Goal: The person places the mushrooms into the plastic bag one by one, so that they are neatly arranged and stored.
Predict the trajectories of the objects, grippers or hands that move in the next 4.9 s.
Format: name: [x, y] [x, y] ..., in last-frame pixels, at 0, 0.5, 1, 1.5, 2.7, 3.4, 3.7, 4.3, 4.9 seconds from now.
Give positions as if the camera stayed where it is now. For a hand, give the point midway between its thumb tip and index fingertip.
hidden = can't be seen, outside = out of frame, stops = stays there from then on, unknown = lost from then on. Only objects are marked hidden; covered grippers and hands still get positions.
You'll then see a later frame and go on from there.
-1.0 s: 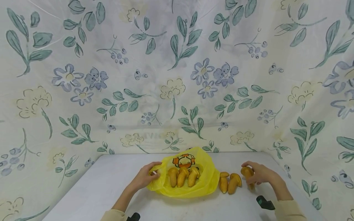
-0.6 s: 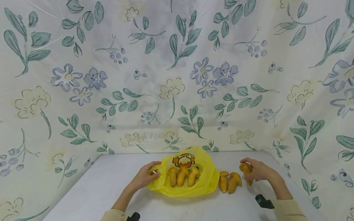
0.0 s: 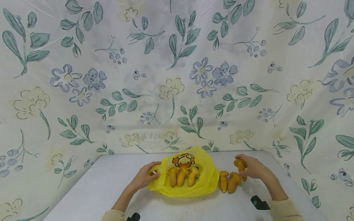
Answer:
yellow-brown mushroom: [241, 168] [234, 168] [227, 170] [221, 170] [202, 164] [196, 169] [199, 170] [203, 172] [202, 172]
right hand: [227, 166] [220, 167] [214, 168] [208, 168] [189, 161] [184, 166] [187, 167] [189, 168] [192, 165]

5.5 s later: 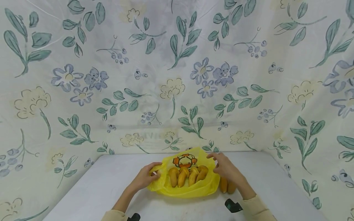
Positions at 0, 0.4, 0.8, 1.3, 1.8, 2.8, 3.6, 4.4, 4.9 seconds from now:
yellow-brown mushroom: [232, 187] [232, 187] [232, 187] [232, 187] [232, 187] [232, 187] [232, 187] [236, 186] [241, 188]
right hand: [201, 163] [208, 164] [213, 165] [217, 167] [219, 168] [222, 168] [221, 174] [222, 178] [224, 181]

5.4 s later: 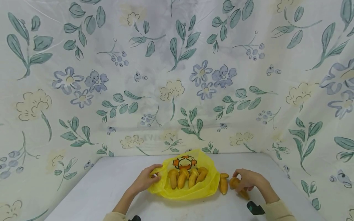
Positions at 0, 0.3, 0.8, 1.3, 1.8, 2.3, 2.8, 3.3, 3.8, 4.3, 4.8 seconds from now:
yellow-brown mushroom: [239, 187] [239, 187] [239, 185] [238, 183] [238, 180] [236, 176] [234, 174] [229, 174] [226, 172] [217, 166] [211, 165]
right hand: [225, 183] [226, 184] [226, 181] [225, 179] [224, 176] [224, 172] [221, 170] [216, 170] [213, 168] [204, 163] [199, 161]

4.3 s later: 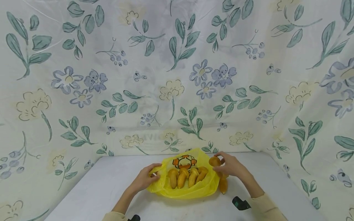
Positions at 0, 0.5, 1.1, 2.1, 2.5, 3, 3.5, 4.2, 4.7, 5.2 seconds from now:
yellow-brown mushroom: [217, 166] [211, 164] [205, 164] [192, 167] [182, 168] [179, 169] [180, 171] [178, 175] stops
right hand: [204, 162] [198, 161] [193, 160] [180, 164] [172, 164] [169, 165] [169, 167] [169, 167] [172, 165] [179, 163]

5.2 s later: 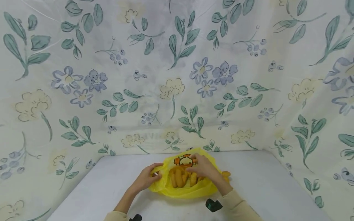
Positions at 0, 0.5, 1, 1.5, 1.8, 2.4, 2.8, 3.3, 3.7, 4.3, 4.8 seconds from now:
right hand: [180, 162] [185, 163] [193, 164] [199, 164] [202, 164] [205, 165] [208, 166] [211, 167] [213, 171] [212, 175] [213, 178]

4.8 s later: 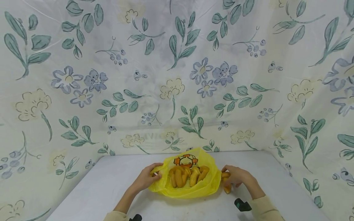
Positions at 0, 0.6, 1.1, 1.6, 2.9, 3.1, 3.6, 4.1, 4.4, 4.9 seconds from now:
small-capped yellow-brown mushroom: [226, 182] [228, 183] [228, 183] [228, 183] [228, 183] [228, 183] [227, 175] [225, 168] [222, 166] [216, 164]
right hand: [213, 178] [215, 178] [215, 179] [215, 180] [215, 180] [215, 179] [214, 172] [212, 164] [209, 163] [204, 161]

